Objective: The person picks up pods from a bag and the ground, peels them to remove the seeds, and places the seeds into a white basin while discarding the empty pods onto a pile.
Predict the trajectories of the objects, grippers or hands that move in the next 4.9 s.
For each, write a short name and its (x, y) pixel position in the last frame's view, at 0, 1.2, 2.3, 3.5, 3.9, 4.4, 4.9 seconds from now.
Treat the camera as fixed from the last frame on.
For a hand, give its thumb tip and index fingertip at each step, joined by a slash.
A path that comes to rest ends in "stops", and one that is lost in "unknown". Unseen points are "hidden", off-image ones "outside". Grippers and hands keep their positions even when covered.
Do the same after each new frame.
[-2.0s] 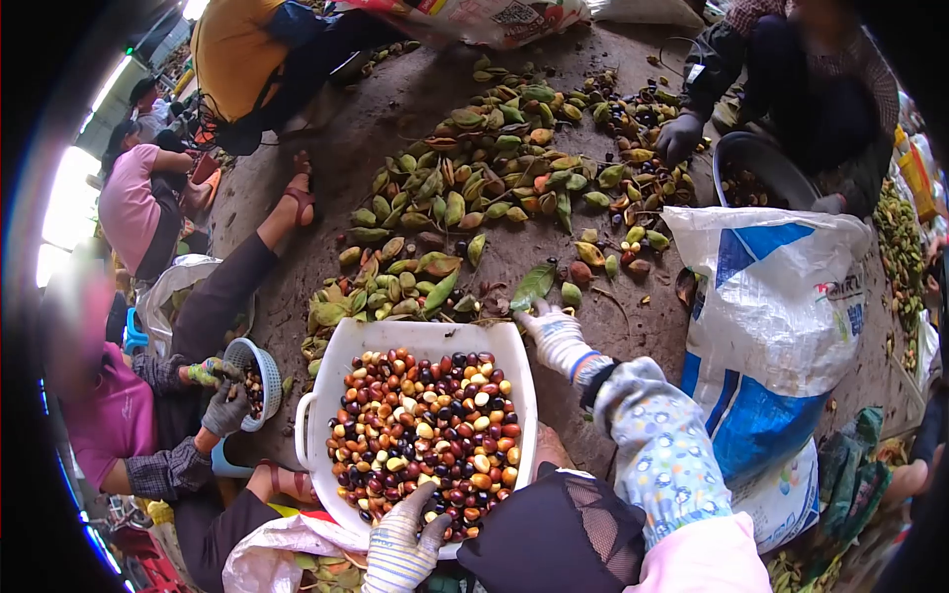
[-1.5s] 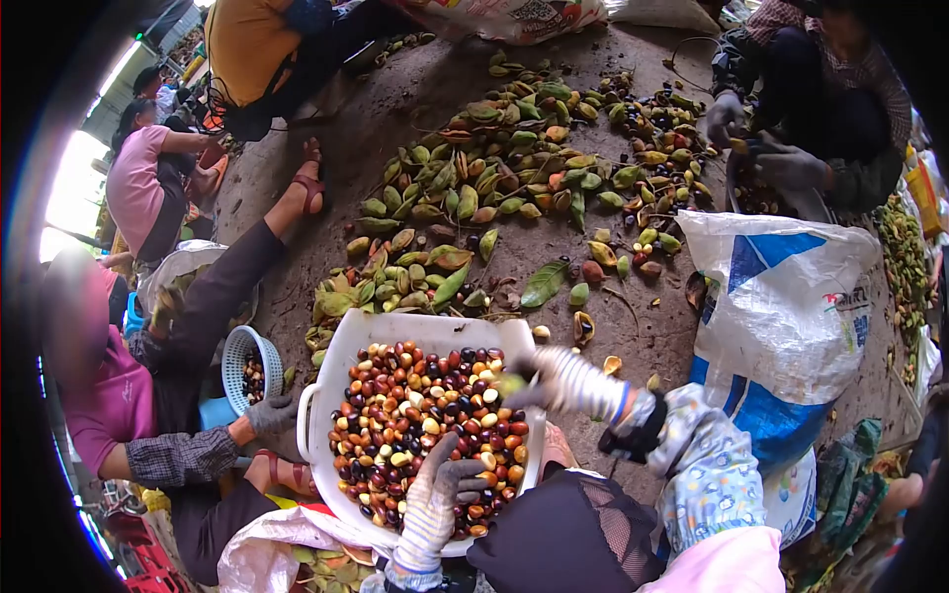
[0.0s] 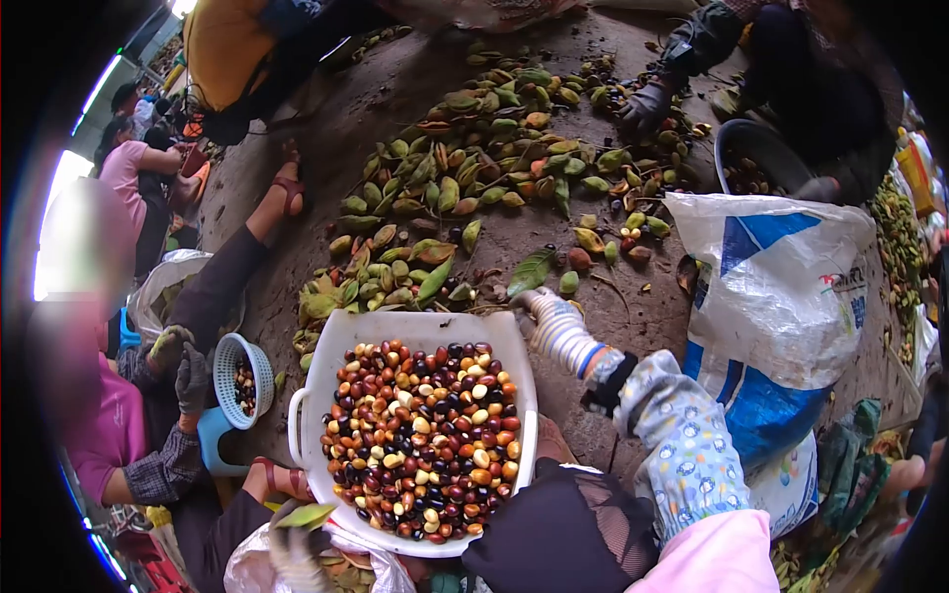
yellow-green pod with long stem: hidden (524, 256) (524, 256) hidden (419, 440) (415, 473) (403, 453)
left hand: (306, 527)/(295, 510) (404, 539)/(387, 511) (432, 457)/(448, 451) (378, 509)/(358, 484) (425, 460)/(390, 425) (369, 465)/(397, 450) (393, 462)/(390, 440)
right hand: (518, 327)/(511, 305) (543, 304)/(543, 289) (452, 476)/(427, 452) (531, 285)/(506, 254) (393, 422)/(388, 418) (395, 456)/(385, 453) (395, 456)/(378, 438)

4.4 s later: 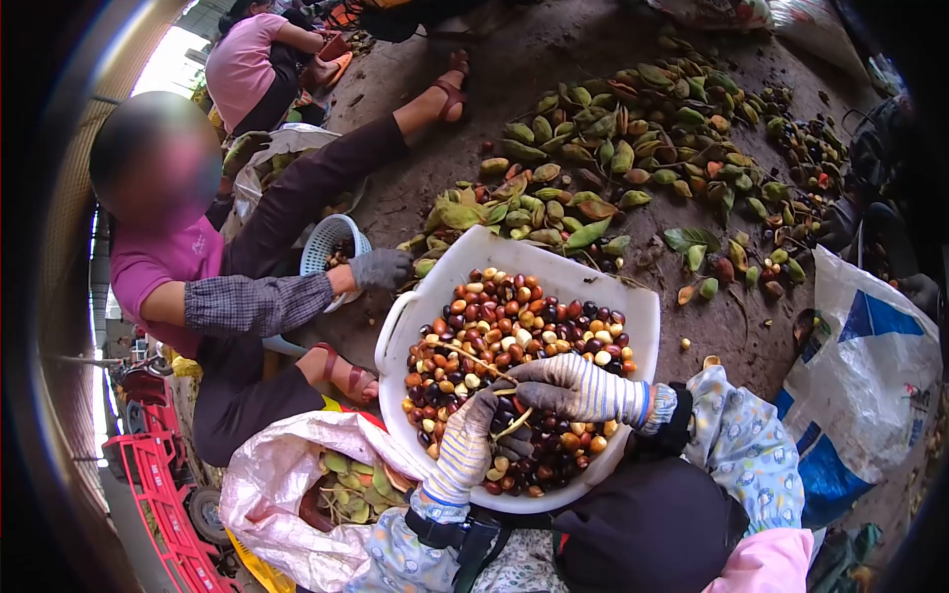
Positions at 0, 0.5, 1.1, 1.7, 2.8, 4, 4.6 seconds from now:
yellow-green pod with long stem: (509, 417) (503, 392) (501, 402) (411, 442) hidden hidden hidden
light green pointed pod: (695, 256) (695, 256) (695, 256) (695, 256) (695, 256) (522, 386) (537, 382)
left hand: (485, 394)/(511, 388) (507, 399)/(506, 375) (514, 403)/(511, 375) (411, 443)/(417, 412) (363, 475)/(361, 469) (506, 402)/(499, 367) (530, 414)/(507, 362)
right hand: (521, 395)/(504, 387) (518, 394)/(505, 370) (529, 410)/(510, 386) (558, 358)/(551, 343) (704, 296)/(689, 301) (545, 399)/(538, 367) (515, 413)/(519, 372)

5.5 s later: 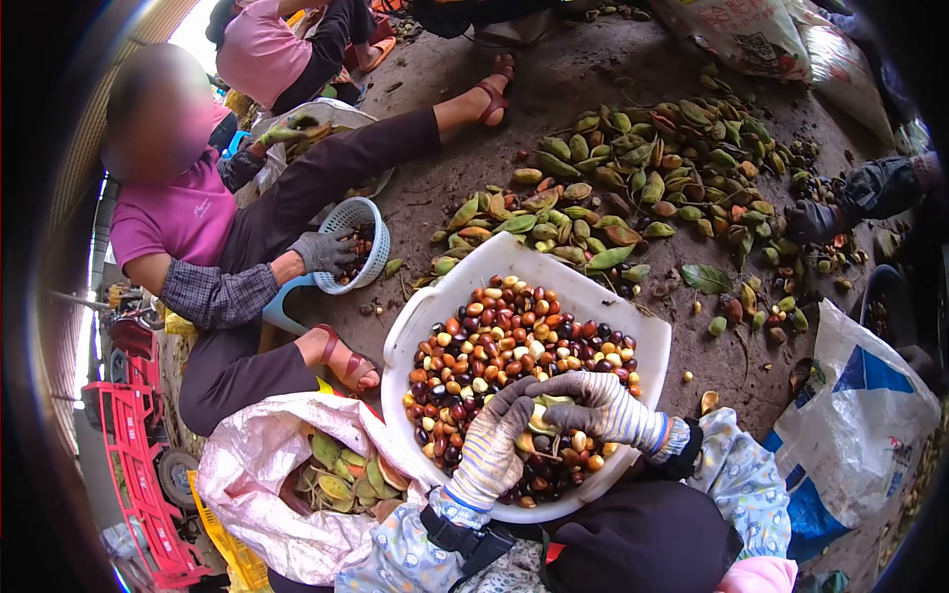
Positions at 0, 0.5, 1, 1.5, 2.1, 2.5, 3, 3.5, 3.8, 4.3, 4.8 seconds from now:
light green pointed pod: (544, 415) (533, 449) hidden hidden hidden hidden hidden hidden hidden hidden hidden
small round green pod: (716, 325) (716, 325) (716, 325) (716, 325) (686, 343) (653, 361) (583, 409) (566, 431) (563, 409) (554, 457) (486, 445)
left hand: (522, 403)/(530, 383) (533, 418)/(530, 404) (359, 465)/(339, 440) (541, 413)/(533, 383) (332, 468)/(324, 445) (569, 452)/(549, 384) (575, 438)/(577, 375) (548, 414)/(563, 387) (560, 416)/(562, 379) (544, 447)/(559, 427) (491, 462)/(483, 422)
right hand: (549, 415)/(529, 392) (541, 428)/(531, 408) (605, 350)/(573, 340) (559, 423)/(540, 401) (712, 341)/(717, 315) (667, 347)/(643, 357) (568, 441)/(559, 404) (551, 444)/(545, 425) (572, 393)/(545, 395) (553, 449)/(559, 435) (660, 353)/(661, 318)

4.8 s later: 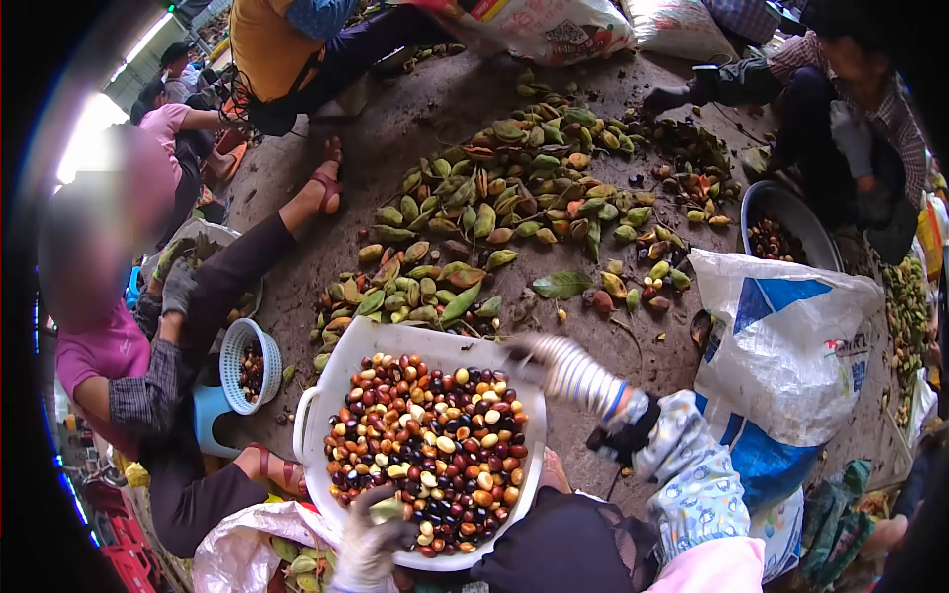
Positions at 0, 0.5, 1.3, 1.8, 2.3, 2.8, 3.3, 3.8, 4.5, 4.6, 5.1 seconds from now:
reddish-brown pod: (601, 301) (601, 301) (447, 467) (321, 484) hidden hidden hidden hidden hidden hidden hidden
yellowish elongated pod: (612, 285) (566, 325) (427, 435) (420, 428) (362, 472) (308, 511) (338, 484) (362, 477) (407, 475) (406, 470) (418, 466)
left hand: (395, 525)/(380, 492) (278, 567)/(261, 546) (434, 487)/(402, 445) (305, 492)/(307, 481) outside (337, 553)/(305, 515) (333, 503)/(354, 477) (383, 489)/(411, 489) (395, 475)/(446, 488) (399, 470)/(449, 488) (393, 462)/(439, 451)
right hand: (514, 380)/(504, 348) (602, 304)/(600, 279) (422, 460)/(410, 453) (411, 444)/(400, 441) (239, 529)/(232, 522) (280, 485)/(292, 495) (337, 513)/(330, 493) (378, 509)/(361, 474) (403, 507)/(407, 474) (407, 504)/(407, 474) (416, 454)/(407, 448)

